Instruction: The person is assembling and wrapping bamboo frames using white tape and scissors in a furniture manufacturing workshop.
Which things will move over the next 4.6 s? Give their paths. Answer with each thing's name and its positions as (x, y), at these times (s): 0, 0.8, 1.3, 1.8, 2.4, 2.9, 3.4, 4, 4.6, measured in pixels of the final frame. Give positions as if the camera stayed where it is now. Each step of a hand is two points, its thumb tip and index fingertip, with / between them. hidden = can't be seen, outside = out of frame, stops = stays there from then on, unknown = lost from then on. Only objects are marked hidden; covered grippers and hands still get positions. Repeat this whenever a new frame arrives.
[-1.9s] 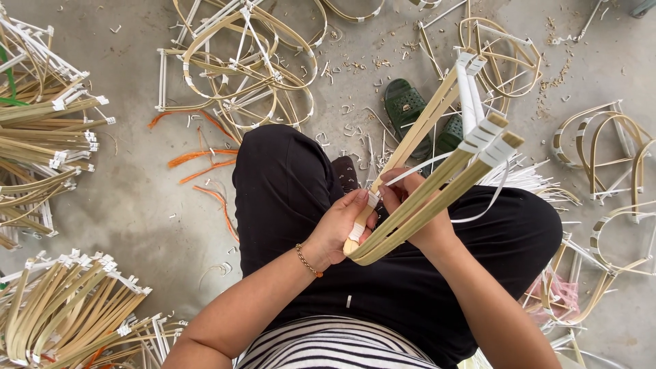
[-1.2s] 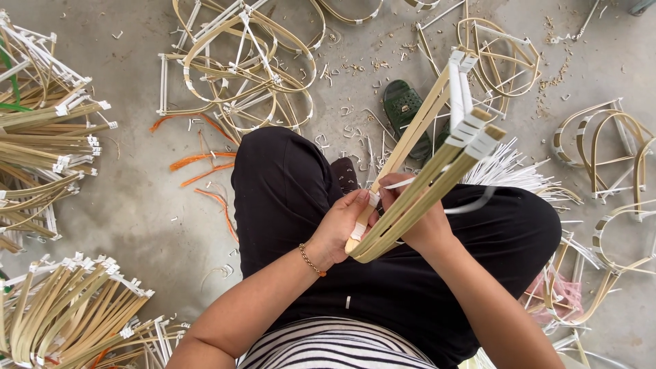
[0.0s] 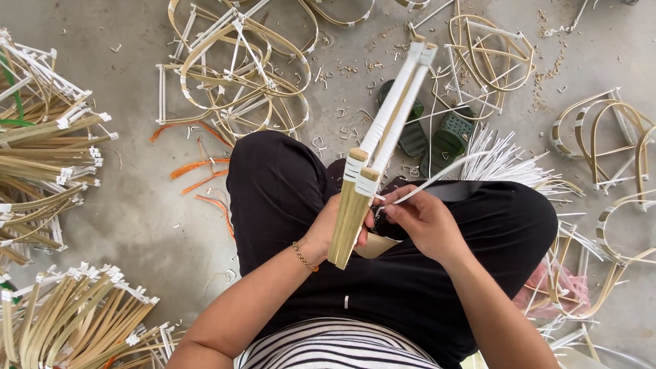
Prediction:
U-shaped bamboo frame bundle with white crossbars: (377, 164) (408, 177) (410, 176) (417, 191) (375, 153) (420, 169) (383, 136) (419, 163) (354, 131)
white tape strip: (436, 176) (460, 200) (381, 202) (402, 183) (432, 156) (464, 207) (433, 169) (397, 168) (347, 261)
left hand: (366, 201)/(376, 203) (374, 192)/(389, 202) (374, 194)/(389, 203) (373, 203)/(388, 212) (364, 195)/(372, 204) (371, 192)/(381, 192) (359, 182)/(365, 184) (363, 184)/(371, 185) (369, 181)/(376, 187)
right hand: (389, 209)/(386, 204) (393, 206)/(402, 194) (395, 197)/(395, 191) (386, 207)/(381, 180) (393, 205)/(397, 202) (365, 223)/(375, 203) (376, 246)/(378, 241) (360, 203)/(368, 194) (385, 241)/(375, 225)

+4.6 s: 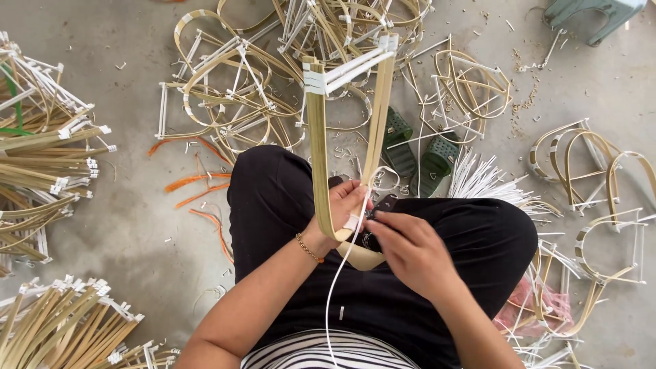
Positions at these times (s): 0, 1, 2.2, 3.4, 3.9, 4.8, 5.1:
U-shaped bamboo frame bundle with white crossbars: (348, 138) (305, 107) (472, 209) (482, 70) (385, 142) (420, 194) (392, 181)
white tape strip: (343, 261) (410, 256) (523, 249) hidden hidden hidden hidden
green-handled scissors: hidden (517, 314) (507, 345) (483, 314) (497, 330) stops
left hand: (363, 186)/(370, 193) (386, 183)/(391, 183) (500, 244)/(501, 241) (452, 132)/(459, 117) (353, 146)/(353, 133) (423, 233)/(417, 214) (380, 206)/(375, 198)
right hand: (379, 241)/(370, 225) (443, 350)/(444, 356) (482, 332)/(484, 313) (461, 317)/(490, 313) (455, 294)/(462, 297) (418, 244)/(417, 233) (479, 222)/(479, 217)

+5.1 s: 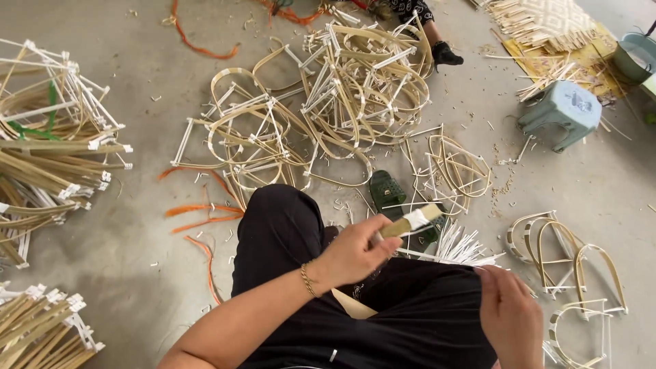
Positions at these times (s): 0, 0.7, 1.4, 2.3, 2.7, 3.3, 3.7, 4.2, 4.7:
U-shaped bamboo frame bundle with white crossbars: (410, 225) (370, 236) (373, 243) (372, 245) (373, 244) (381, 257) (372, 251) (368, 245) (371, 246)
white tape strip: hidden (443, 207) (418, 356) (424, 346) (425, 346) (362, 223) (358, 262) (363, 247) (399, 297)
left hand: (400, 245)/(392, 239) (342, 208)/(347, 219) (367, 253)/(367, 232) (367, 251)/(370, 233) (366, 251)/(373, 231) (369, 266)/(371, 244) (362, 250)/(362, 249) (366, 239)/(363, 246) (366, 253)/(370, 239)
right hand: (479, 273)/(478, 269) (416, 221)/(411, 217) (372, 258)/(378, 258) (372, 255)/(376, 256) (371, 257)/(377, 258) (364, 241)/(367, 246) (379, 253)/(379, 256) (362, 261)/(357, 256) (380, 250)/(386, 251)

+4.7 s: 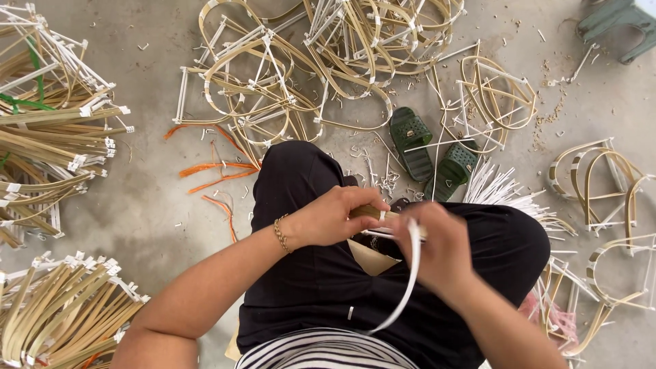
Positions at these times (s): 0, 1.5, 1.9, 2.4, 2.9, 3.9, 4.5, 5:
U-shaped bamboo frame bundle with white crossbars: (381, 218) (389, 233) (392, 229) (388, 216) (438, 173) (443, 195) (443, 196) (446, 207)
white tape strip: (412, 277) (376, 195) (395, 298) (388, 175) (388, 201) (405, 194) (395, 199) (392, 198)
left hand: (376, 226)/(381, 211) (375, 237)/(383, 221) (380, 231)/(384, 216) (357, 198)/(386, 188) (369, 194)/(379, 198) (359, 197)/(373, 214) (362, 201)/(373, 216) (363, 203)/(376, 216)
right hand: (391, 225)/(398, 225) (390, 202)/(394, 218) (376, 259)/(384, 257) (410, 182)/(400, 187) (413, 213)/(406, 221) (378, 206)/(383, 198) (368, 212)/(369, 204) (371, 208)/(372, 205)

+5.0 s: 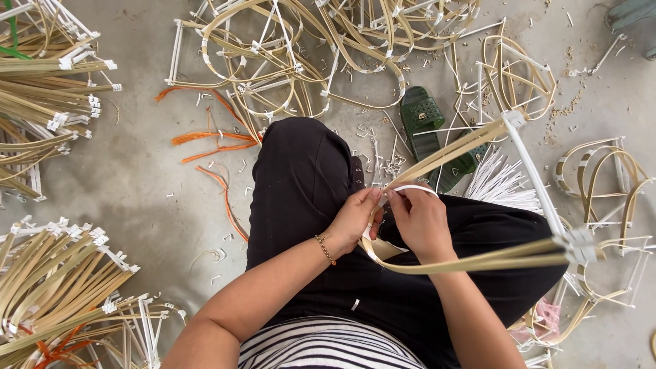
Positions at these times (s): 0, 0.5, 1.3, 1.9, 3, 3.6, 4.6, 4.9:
U-shaped bamboo frame bundle with white crossbars: (466, 200) (469, 197) (435, 154) (435, 187) (516, 192) (453, 200) (576, 268) (647, 241)
white tape strip: (412, 188) (423, 184) (426, 276) (485, 272) (528, 272) (520, 272) hidden hidden
green-handled scissors: hidden hidden (484, 324) (484, 324) (441, 316) (486, 340) (463, 313) (447, 295)
left hand: (377, 188)/(389, 202) (371, 186)/(385, 196) (399, 183)/(411, 191) (498, 231)/(499, 243) (526, 245)/(525, 247) (518, 247)/(516, 239) (524, 255)/(525, 246) (506, 217)/(523, 192)
right hand: (388, 196)/(389, 193) (370, 214)/(375, 207) (398, 257)/(401, 254) (483, 334)/(476, 338) (440, 324)/(454, 326) (487, 332)/(494, 321) (474, 293)/(474, 286) (446, 302)/(478, 289)

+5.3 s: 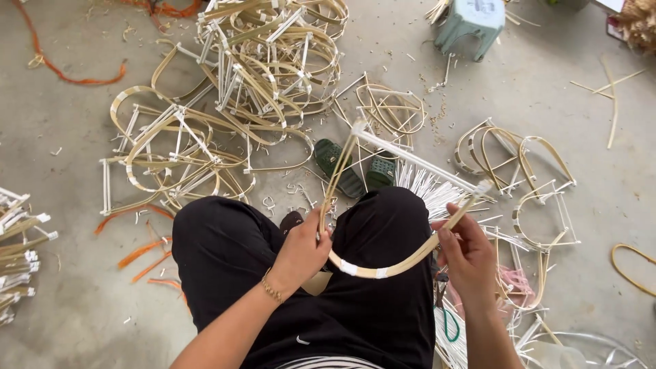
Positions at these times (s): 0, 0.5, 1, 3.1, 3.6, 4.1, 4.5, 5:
U-shaped bamboo frame bundle with white crossbars: (395, 210) (374, 237) (363, 196) hidden hidden hidden hidden hidden
single bamboo loop frame with white crossbar: (497, 156) (497, 156) (497, 156) (458, 158) (508, 180) (427, 202) (415, 207) (412, 209)
thin bamboo frame with white crossbar: hidden hidden hidden (392, 222) (392, 222) (392, 222) (392, 222) (389, 238)
left hand: (325, 236)/(330, 207) (314, 216)/(307, 192) (303, 188)/(295, 180) (222, 278)/(218, 268) (264, 226)/(265, 216) (277, 211)/(273, 205) (279, 213)/(276, 206) (283, 210)/(278, 204)
right hand: (445, 231)/(447, 208) (430, 246)/(428, 221) (432, 254)/(440, 220) (451, 180)/(451, 176) (511, 204)/(507, 199) (443, 231)/(434, 219) (431, 233)/(417, 220) (400, 264)/(397, 277)

